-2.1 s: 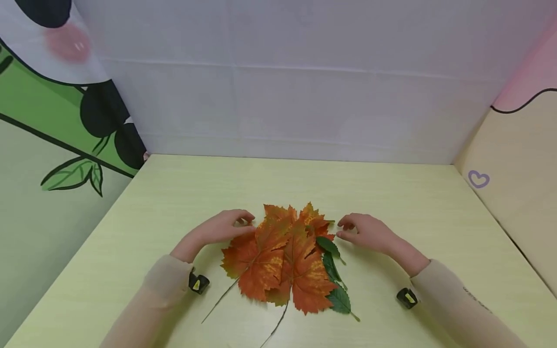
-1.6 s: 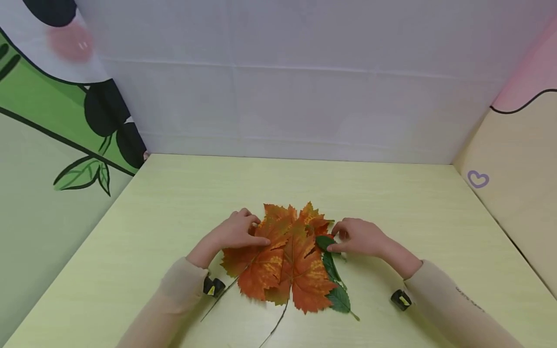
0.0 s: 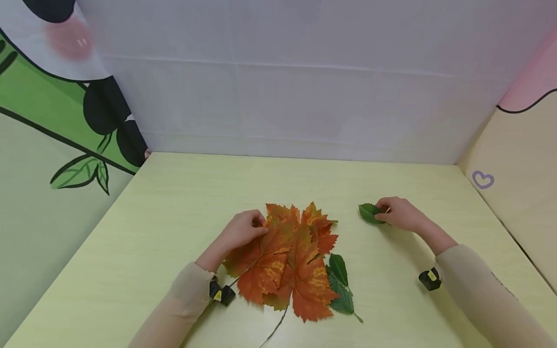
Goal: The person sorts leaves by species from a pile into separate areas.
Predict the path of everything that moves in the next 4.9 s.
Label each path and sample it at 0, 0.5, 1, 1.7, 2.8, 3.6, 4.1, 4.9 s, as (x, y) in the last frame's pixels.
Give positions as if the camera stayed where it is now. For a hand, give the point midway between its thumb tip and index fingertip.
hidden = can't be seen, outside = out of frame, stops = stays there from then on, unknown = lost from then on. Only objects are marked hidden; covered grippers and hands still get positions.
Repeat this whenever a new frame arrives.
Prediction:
small green leaf: (371, 214) (386, 198) (403, 188) (416, 184) (418, 181) (417, 175) stops
small green leaf: (339, 269) (339, 269) (339, 269) (339, 269) (339, 269) (339, 269) (339, 269) (342, 256)
right hand: (366, 214) (383, 201) (397, 191) (411, 185) (416, 186) (370, 201) (347, 230) (337, 264)

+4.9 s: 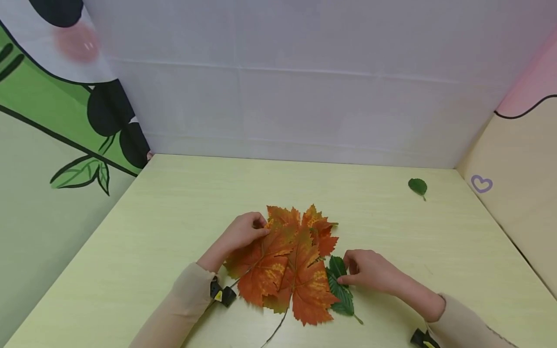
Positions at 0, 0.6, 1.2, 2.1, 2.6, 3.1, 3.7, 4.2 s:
small green leaf: (339, 268) (340, 269) (353, 258) (373, 226) (379, 211) (391, 199) (402, 188) (405, 184)
right hand: (334, 275) (337, 275) (351, 261) (370, 230) (377, 220) (390, 205) (400, 199) (404, 192)

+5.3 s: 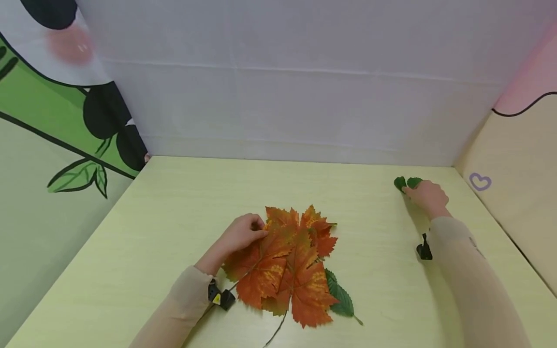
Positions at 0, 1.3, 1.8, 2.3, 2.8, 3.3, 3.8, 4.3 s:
serrated green leaf: (343, 302) (343, 302) (343, 302) (343, 302) (342, 298) (348, 297) (359, 284) (372, 272)
right hand: (400, 195) (362, 219) (344, 246) (331, 280) (327, 296) (334, 291) (342, 280) (359, 270)

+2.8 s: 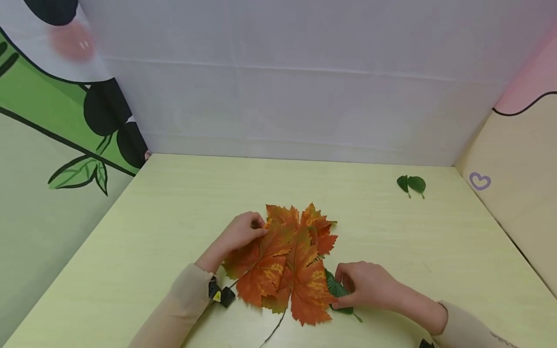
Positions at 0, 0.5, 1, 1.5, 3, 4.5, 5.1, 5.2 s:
serrated green leaf: (341, 296) (348, 295) (359, 282) (372, 270) (370, 213) (384, 187) (392, 184) (393, 183)
right hand: (327, 294) (334, 288) (342, 277) (359, 268) (366, 213) (381, 188) (387, 186) (389, 187)

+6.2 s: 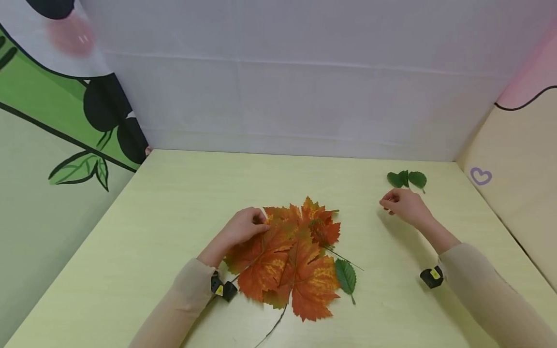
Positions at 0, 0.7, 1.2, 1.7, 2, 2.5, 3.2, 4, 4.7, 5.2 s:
serrated green leaf: (346, 276) (346, 276) (345, 276) (353, 276) (360, 271) (368, 262) (373, 234) (370, 215) (374, 194) (378, 185)
right hand: (373, 203) (347, 256) (342, 271) (347, 273) (351, 267) (359, 260) (369, 236) (365, 214) (371, 195) (374, 188)

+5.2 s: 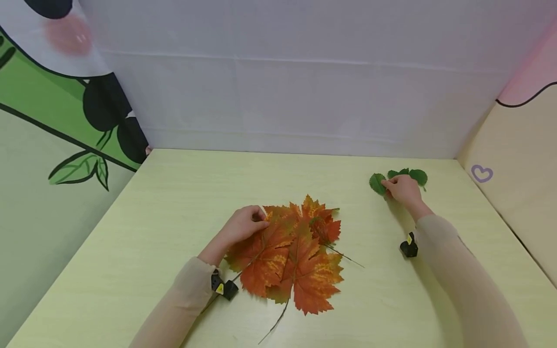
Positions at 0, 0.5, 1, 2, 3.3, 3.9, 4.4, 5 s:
small round orange leaf: hidden hidden hidden (329, 214) (328, 211) (337, 207) (364, 203) (402, 199)
right hand: (375, 186) (378, 183) (379, 184) (350, 200) (320, 214) (332, 207) (360, 205) (396, 200)

